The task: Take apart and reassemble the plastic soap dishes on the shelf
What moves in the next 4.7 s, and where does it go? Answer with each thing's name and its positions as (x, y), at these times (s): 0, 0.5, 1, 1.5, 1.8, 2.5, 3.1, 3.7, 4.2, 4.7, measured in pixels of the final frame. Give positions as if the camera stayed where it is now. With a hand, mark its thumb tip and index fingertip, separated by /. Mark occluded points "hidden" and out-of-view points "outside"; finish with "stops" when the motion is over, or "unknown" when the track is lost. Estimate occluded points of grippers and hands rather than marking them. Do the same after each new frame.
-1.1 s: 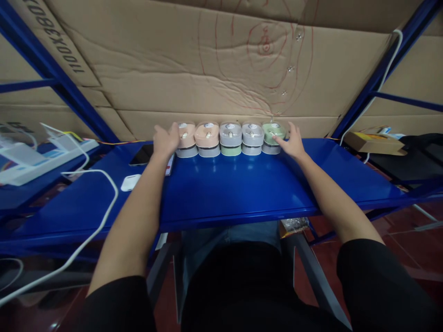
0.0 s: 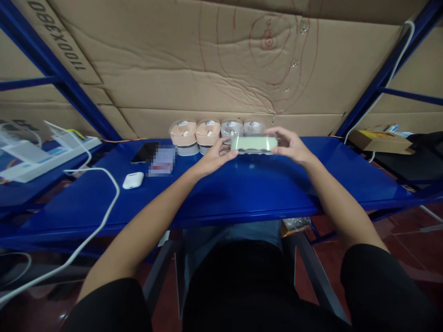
green soap dish insert: (254, 144) (248, 170) (250, 169) (250, 168) (233, 151) (217, 161) (251, 170) (248, 170) (252, 173) (251, 173)
clear soap dish lid: (254, 136) (249, 162) (260, 152) (279, 136) (278, 144) (271, 159) (276, 157) (277, 151) (254, 164) (251, 165)
cream soap dish base: (254, 152) (257, 179) stops
left hand: (239, 154)/(235, 140) (249, 180)/(243, 150) (250, 181)/(245, 146) (250, 175)/(247, 170) (236, 156)/(230, 156) (216, 173)/(209, 161) (249, 185)/(246, 170) (247, 183)/(244, 168) (252, 187)/(244, 144) (252, 185)/(248, 155)
right hand: (267, 153)/(262, 135) (252, 181)/(242, 154) (258, 167)/(251, 149) (275, 143)/(271, 135) (276, 143)/(270, 145) (274, 174)/(265, 156) (272, 173)/(264, 157) (272, 163)/(272, 148) (256, 178)/(245, 156) (253, 181)/(242, 157)

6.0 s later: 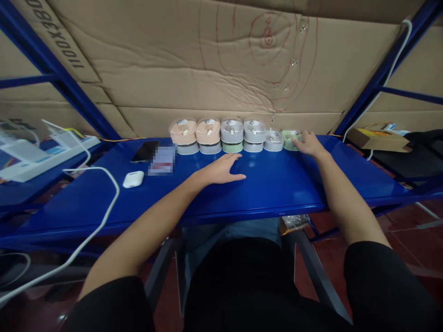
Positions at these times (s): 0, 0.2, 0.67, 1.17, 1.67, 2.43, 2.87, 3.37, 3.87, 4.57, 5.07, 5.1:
grey soap dish insert: (273, 144) (273, 144) (275, 153) (284, 174) (273, 177) (253, 174) (237, 157) (236, 152) (255, 173) (256, 177) (260, 176) (262, 177)
clear soap dish lid: (273, 136) (273, 136) (277, 144) (284, 163) (272, 167) (278, 156) (278, 161) (280, 162) (283, 151) (253, 167) (258, 168) (261, 168)
cream soap dish base: hidden hidden hidden (284, 185) (275, 189) (252, 177) (252, 177) (252, 177) (252, 177) (252, 177) (263, 186) (265, 187)
left hand: (245, 178)/(243, 157) (244, 177)/(243, 159) (244, 177)/(243, 161) (244, 177)/(243, 161) (246, 178)/(244, 158) (247, 189)/(255, 173) (237, 167)/(232, 163) (236, 168)/(230, 162) (250, 188)/(256, 171) (251, 189)/(245, 147) (251, 187)/(248, 149) (251, 186)/(248, 149)
right hand: (288, 138)/(296, 135) (281, 145)/(287, 129) (268, 147)/(271, 141) (266, 166)/(262, 151) (263, 175)/(260, 153) (266, 161)/(273, 156) (271, 172)/(273, 156) (273, 172)/(272, 155) (272, 161)/(274, 146) (248, 183)/(242, 158) (254, 178)/(253, 158) (257, 177)/(256, 158)

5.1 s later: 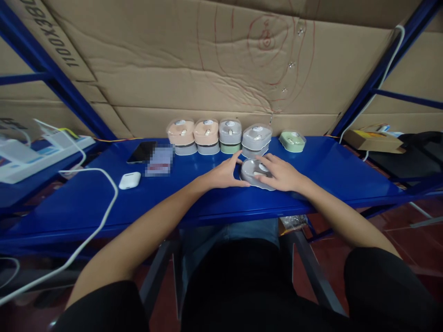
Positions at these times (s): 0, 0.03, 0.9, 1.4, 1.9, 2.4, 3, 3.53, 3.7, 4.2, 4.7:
grey soap dish insert: (259, 177) (262, 178) (300, 125) (293, 134) stops
clear soap dish lid: (258, 170) (260, 170) (300, 119) (295, 127) stops
grey soap dish insert: (256, 140) (256, 140) (256, 140) (256, 140) (253, 141) (257, 147) (249, 142) (251, 173) stops
clear soap dish lid: (257, 132) (257, 132) (257, 132) (257, 132) (255, 134) (258, 138) (249, 132) (251, 166) (251, 169) (257, 160) (278, 139)
cream soap dish base: hidden hidden hidden hidden hidden hidden (247, 150) (257, 182) (261, 184) (251, 185) (251, 185)
left hand: (250, 188)/(247, 151) (250, 187)/(247, 151) (248, 184)/(247, 154) (248, 185)/(247, 155) (247, 185)/(248, 156) (247, 184)/(248, 157) (244, 166)/(234, 131) (240, 174)/(248, 163) (247, 184)/(251, 162) (245, 189)/(248, 151) (248, 184)/(250, 178)
right hand: (254, 179)/(252, 159) (256, 178)/(255, 159) (290, 134)/(303, 119) (286, 127)/(300, 119) (249, 163)/(245, 131) (261, 157)/(249, 136) (253, 152)/(253, 127) (248, 179)/(238, 161) (251, 185)/(238, 162) (263, 179)/(246, 156) (275, 151)/(272, 138)

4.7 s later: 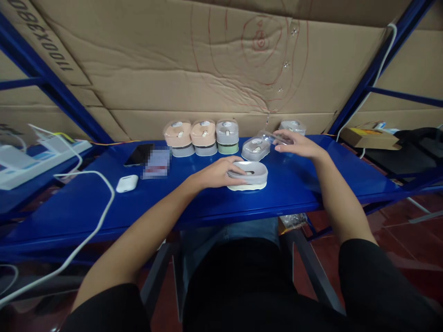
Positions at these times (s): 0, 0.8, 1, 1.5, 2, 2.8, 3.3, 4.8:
grey soap dish insert: (248, 173) (227, 159) (240, 161) (250, 176) (247, 175) (243, 176) (243, 175) (290, 175)
clear soap dish lid: (275, 138) (276, 151) (274, 137) (273, 136) (246, 167) (242, 167) (242, 167) (287, 166)
cream soap dish base: (248, 187) (248, 187) (248, 187) (248, 187) (248, 187) (246, 186) (246, 185) (293, 185)
left hand: (246, 183)/(248, 178) (229, 169)/(217, 167) (240, 175)/(231, 168) (248, 192)/(250, 165) (245, 189)/(241, 149) (239, 186)/(241, 160) (239, 186)/(239, 159) (254, 168)/(252, 149)
right hand: (272, 150)/(269, 137) (273, 164)/(264, 145) (274, 146)/(268, 135) (269, 148)/(266, 133) (247, 183)/(238, 157) (245, 182)/(235, 157) (243, 182)/(235, 157) (275, 182)/(270, 154)

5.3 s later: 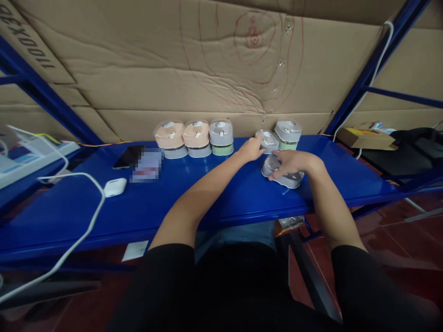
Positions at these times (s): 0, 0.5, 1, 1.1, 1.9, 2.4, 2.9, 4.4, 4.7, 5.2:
grey soap dish insert: (282, 174) (244, 183) (241, 176) (239, 175) (221, 156) (239, 179) (243, 179) (263, 134) (265, 134) (267, 135)
clear soap dish lid: (279, 165) (240, 172) (266, 158) (266, 159) (270, 164) (268, 155) (243, 168) (265, 124) stops
cream soap dish base: (284, 184) (248, 193) (237, 189) (237, 189) (237, 189) (237, 189) (237, 189) hidden hidden hidden
grey soap dish with lid: (268, 141) (258, 146) stops
left hand: (263, 151)/(262, 137) (240, 192)/(243, 155) (238, 188)/(243, 177) (237, 183)/(240, 176) (223, 168)/(222, 162) (235, 194)/(238, 179) (243, 192)/(238, 150) (230, 162)/(223, 139) (233, 168)/(228, 147) (213, 148)/(213, 148)
right hand: (268, 181)/(266, 158) (238, 186)/(232, 159) (253, 163)/(260, 156) (253, 162)/(261, 159) (263, 173)/(267, 161) (260, 162)/(264, 146) (246, 182)/(235, 154) (261, 136)/(273, 121) (260, 135)/(276, 126) (224, 155)/(217, 126)

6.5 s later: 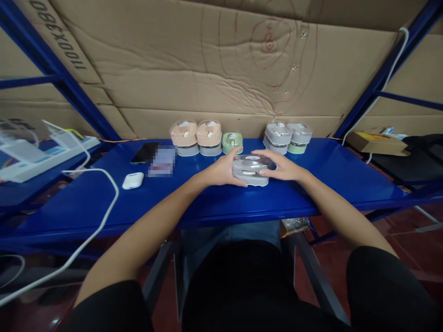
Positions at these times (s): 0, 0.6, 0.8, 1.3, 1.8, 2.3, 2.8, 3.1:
grey soap dish insert: (251, 173) (251, 171) (249, 165) (226, 162) (251, 172) (256, 172) (254, 173) (258, 178)
clear soap dish lid: (251, 163) (270, 155) (275, 156) (267, 160) (275, 143) (276, 140) (271, 143) (271, 143)
cream soap dish base: (256, 184) (253, 182) (253, 182) (253, 182) (253, 182) (253, 182) (253, 182) (261, 193)
left hand: (248, 189)/(246, 147) (248, 181)/(248, 172) (246, 171)/(244, 168) (225, 172)/(218, 166) (248, 185)/(242, 177) (247, 189)/(254, 168) (247, 193)/(251, 162) (248, 194)/(254, 163)
right hand: (257, 176)/(247, 154) (270, 160)/(269, 152) (271, 165)/(271, 152) (264, 174)/(263, 153) (268, 152)/(274, 139) (267, 150)/(273, 135) (265, 156)/(267, 137) (265, 156)/(267, 138)

